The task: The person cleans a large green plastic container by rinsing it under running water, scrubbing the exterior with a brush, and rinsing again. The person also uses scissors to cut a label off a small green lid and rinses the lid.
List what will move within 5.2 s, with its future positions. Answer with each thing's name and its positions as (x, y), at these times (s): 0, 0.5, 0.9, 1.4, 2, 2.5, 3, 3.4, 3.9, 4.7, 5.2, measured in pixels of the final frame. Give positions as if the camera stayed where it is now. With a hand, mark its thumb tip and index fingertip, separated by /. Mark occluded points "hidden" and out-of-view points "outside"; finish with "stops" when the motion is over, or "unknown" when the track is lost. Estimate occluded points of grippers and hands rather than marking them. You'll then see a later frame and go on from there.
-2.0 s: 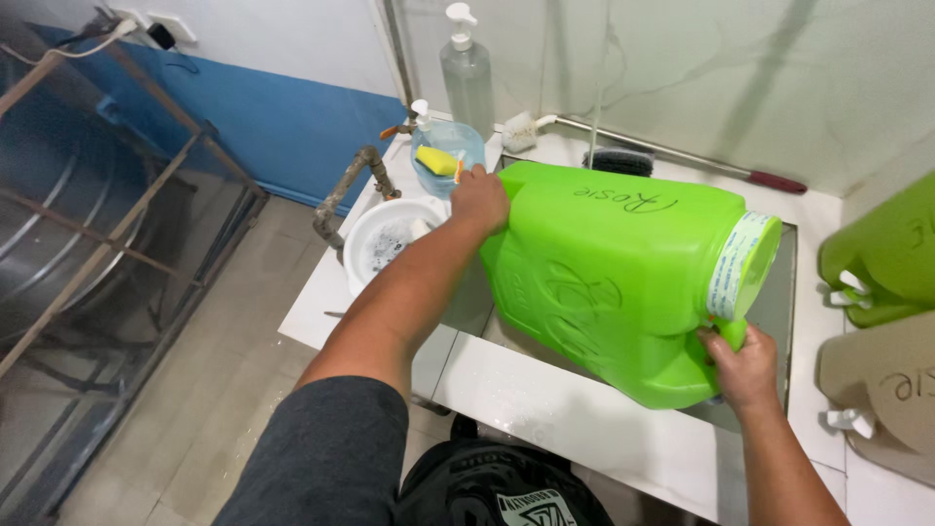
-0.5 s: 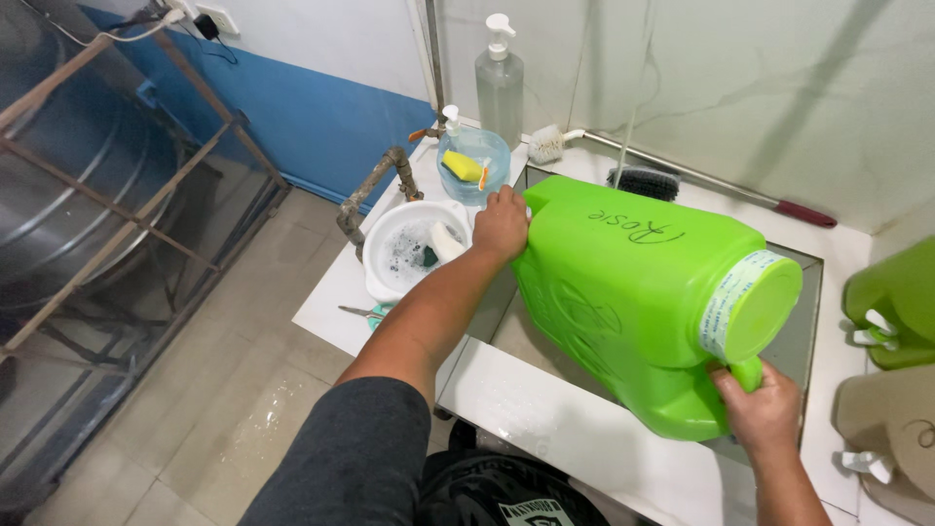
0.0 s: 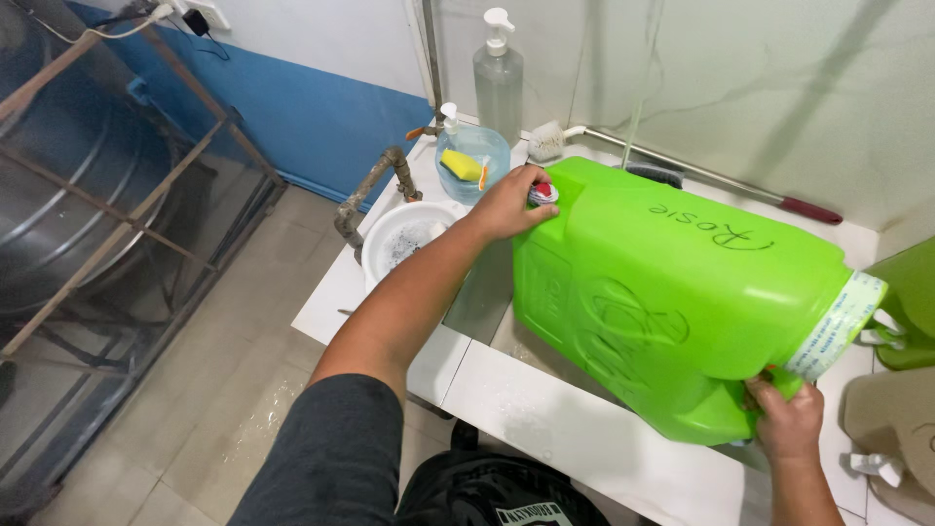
large green plastic water container: (679, 300) (614, 324) (602, 332) (606, 343) (594, 352) (593, 351) (586, 361) (588, 363) (588, 351) stops
teal-handled scissors: (346, 313) (346, 313) (346, 313) (328, 324) (619, 353) (605, 353) (669, 312) (630, 317) (629, 317) (627, 324) (605, 305)
white printed plastic spigot seal: (542, 194) (599, 301) (611, 334) (626, 373) (583, 347) (586, 348) (576, 347) (569, 345) (559, 344) (572, 361) (538, 262)
left hand: (555, 212)/(544, 182) (577, 304)/(570, 271) (575, 366)/(577, 350) (563, 370)/(565, 350) (574, 338)/(584, 312) (571, 337)/(580, 310) (595, 338)/(594, 338) (598, 333)/(589, 333) (565, 355)/(569, 329) (587, 363)/(581, 354) (585, 270)/(547, 218)
right hand: (754, 377)/(753, 371) (686, 349)/(696, 351) (389, 318)/(380, 317) (359, 336)/(352, 320) (617, 372)/(640, 346) (603, 365)/(615, 356) (660, 326)/(689, 310) (626, 325)/(651, 313) (626, 327)/(650, 313) (629, 331)/(651, 314) (608, 302)/(614, 283)

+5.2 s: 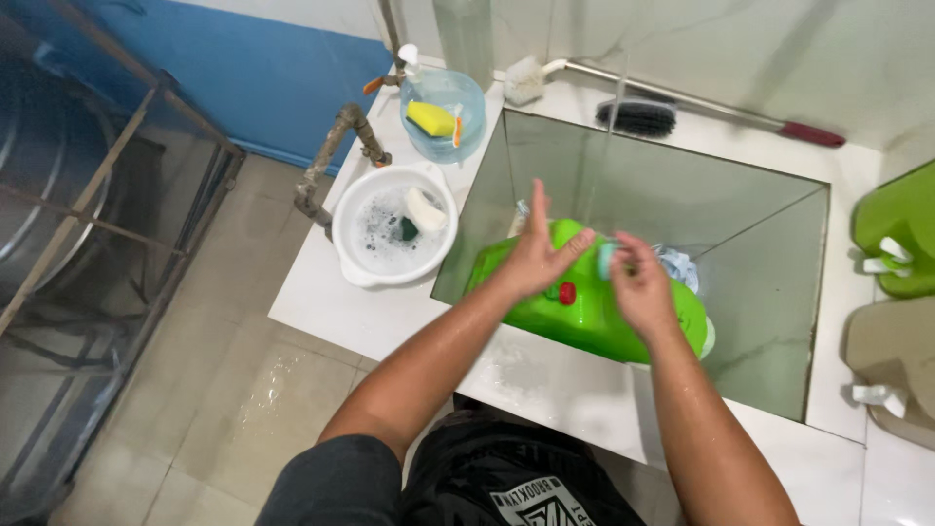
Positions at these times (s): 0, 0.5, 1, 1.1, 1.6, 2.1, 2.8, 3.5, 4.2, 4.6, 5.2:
teal-handled scissors: (608, 259) (374, 328) (359, 281) (353, 295) stops
orange and white toothbrush: (457, 129) (455, 126) (470, 120) (479, 96) (433, 236) (598, 138) (656, 268) (653, 275) (658, 271) (644, 276) (710, 295)
left hand: (587, 232)/(540, 175) (354, 327)/(365, 324) (354, 281)/(349, 274) (382, 304)/(383, 292) (491, 343)/(503, 321) (579, 313)/(590, 295) (584, 302)/(585, 244) (581, 318)/(588, 244) (575, 309)/(585, 254) (577, 303)/(583, 255) (578, 311)/(582, 266)
right hand: (612, 258)/(617, 237) (450, 151)/(451, 144) (466, 136)/(480, 120) (478, 119)/(483, 99) (444, 228)/(441, 227) (595, 141)/(593, 134) (605, 264)/(625, 267) (601, 277)/(626, 279) (595, 272)/(617, 275) (593, 273)/(614, 274) (657, 271)/(678, 286)

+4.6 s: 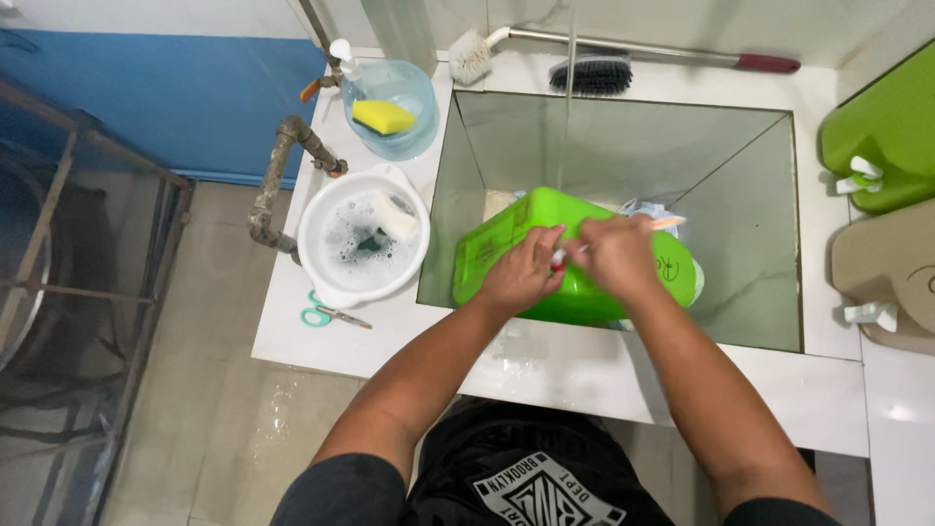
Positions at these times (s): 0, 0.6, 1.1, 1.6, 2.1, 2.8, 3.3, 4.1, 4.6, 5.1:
large green plastic water container: (573, 260) (572, 262) (607, 269) (675, 200) (731, 253) (590, 232) (554, 217) (540, 219) (533, 206) (558, 217)
orange and white toothbrush: (621, 238) (688, 246) (753, 253) (790, 291) (873, 314) (592, 96) (614, 132) (456, 150) (406, 163) (406, 163)
left hand: (560, 278)/(558, 229) (562, 286)/(559, 240) (566, 256)/(574, 239) (530, 97)/(525, 65) (591, 99)/(586, 120) (589, 170)/(572, 146) (520, 184)/(507, 188) (541, 227)/(536, 196) (528, 205)/(521, 180) (532, 207)/(530, 179)
right hand: (571, 246)/(592, 243) (633, 231)/(655, 243) (757, 246)/(752, 264) (748, 293)/(779, 270) (828, 323)/(841, 295) (580, 102)/(593, 98) (560, 129)/(569, 115) (473, 154)/(457, 147) (514, 48)/(515, 49) (607, 162)/(605, 146)

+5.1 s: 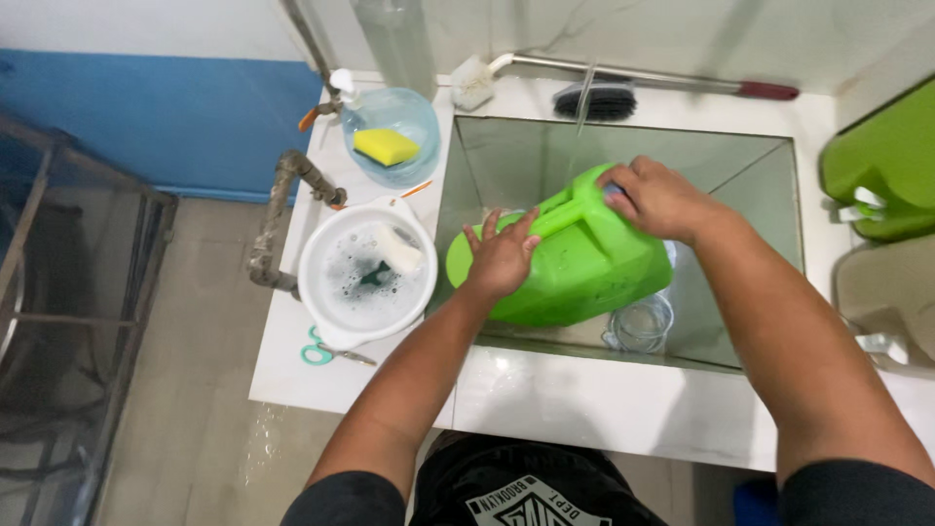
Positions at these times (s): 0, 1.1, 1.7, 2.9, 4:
large green plastic water container: (567, 256) (580, 321) (584, 334) stops
small blue screw cap: (614, 190) (661, 207) (631, 206) (635, 194) (620, 213)
clear printed plastic cap seal: hidden (723, 250) (680, 260) (706, 241) (714, 245)
left hand: (536, 240)/(533, 210) (554, 273)/(555, 234) (598, 181)/(622, 188) (632, 196)/(609, 175) (617, 213)/(620, 187)
right hand: (614, 198)/(610, 179) (635, 232)/(653, 180) (632, 229)/(659, 218) (642, 219)/(654, 222) (628, 203)/(631, 193)

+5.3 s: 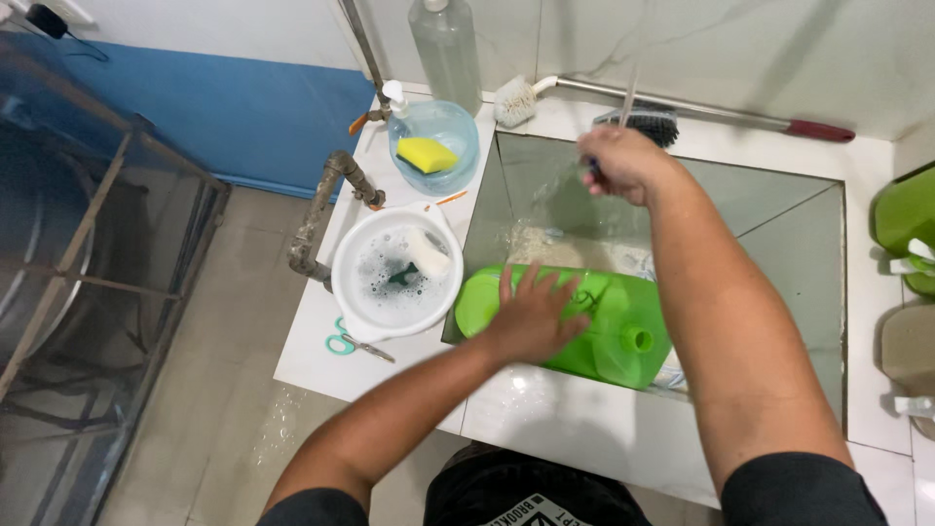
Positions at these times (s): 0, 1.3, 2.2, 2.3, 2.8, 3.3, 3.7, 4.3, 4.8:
large green plastic water container: (573, 321) (603, 285) (648, 285) (651, 285) (633, 296) (610, 288) (622, 280) (589, 269) (580, 265)
small blue screw cap: (593, 168) (681, 245) (701, 253) stops
white sponge: (427, 253) (427, 253) (427, 253) (427, 253) (427, 253) (427, 253) (427, 253) (427, 253) (434, 192)
left hand: (581, 326)/(573, 278) (631, 260)/(616, 235) (615, 240)/(616, 192) (631, 242)/(636, 194) (607, 228)/(586, 177) (568, 268)/(575, 221) (551, 282)/(567, 204) (595, 289)/(573, 244) (608, 290)/(586, 245)
right hand: (588, 133)/(585, 135) (693, 234)/(712, 221) (659, 273)/(691, 261) (661, 270)/(696, 256) (613, 278)/(640, 267) (600, 278)/(620, 258) (629, 261)/(631, 230) (434, 233)/(442, 228) (449, 204)/(444, 176)

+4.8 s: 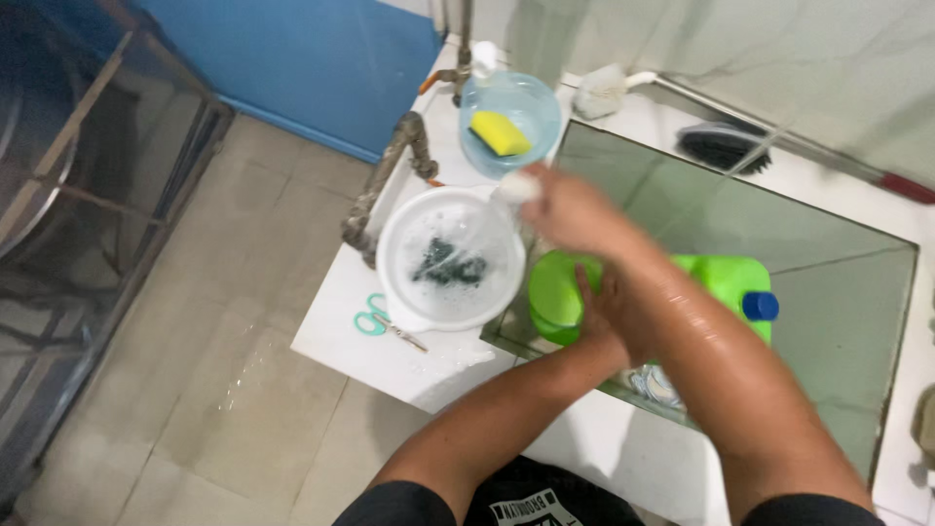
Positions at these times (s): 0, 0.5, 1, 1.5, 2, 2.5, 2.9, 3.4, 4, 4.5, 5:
large green plastic water container: (650, 300) (677, 291) (688, 326) (704, 338) (752, 345) (706, 370) (749, 375) (714, 354) (676, 331) (703, 331) (781, 395)
white sponge: (516, 190) (754, 214) (765, 238) (742, 288) (768, 347) (824, 373) (902, 336) (726, 277) (873, 320) (816, 261) (881, 250)
left hand: (677, 333)/(657, 277) (689, 309)/(685, 254) (712, 335)/(696, 305) (717, 358)/(702, 327) (777, 417)/(828, 362) (798, 401)/(779, 302) (735, 294)/(684, 212) (546, 267)/(570, 258) (508, 257)/(528, 317) (543, 265)/(572, 288) (657, 438)/(611, 274)
right hand: (529, 207)/(527, 172) (756, 239)/(752, 207) (769, 268)/(755, 249) (759, 285)/(753, 287) (747, 349)/(761, 343) (831, 377)/(825, 378) (864, 346)/(896, 308) (720, 327)/(734, 282) (848, 324)/(888, 291) (758, 276)/(794, 237) (901, 273)/(899, 228)

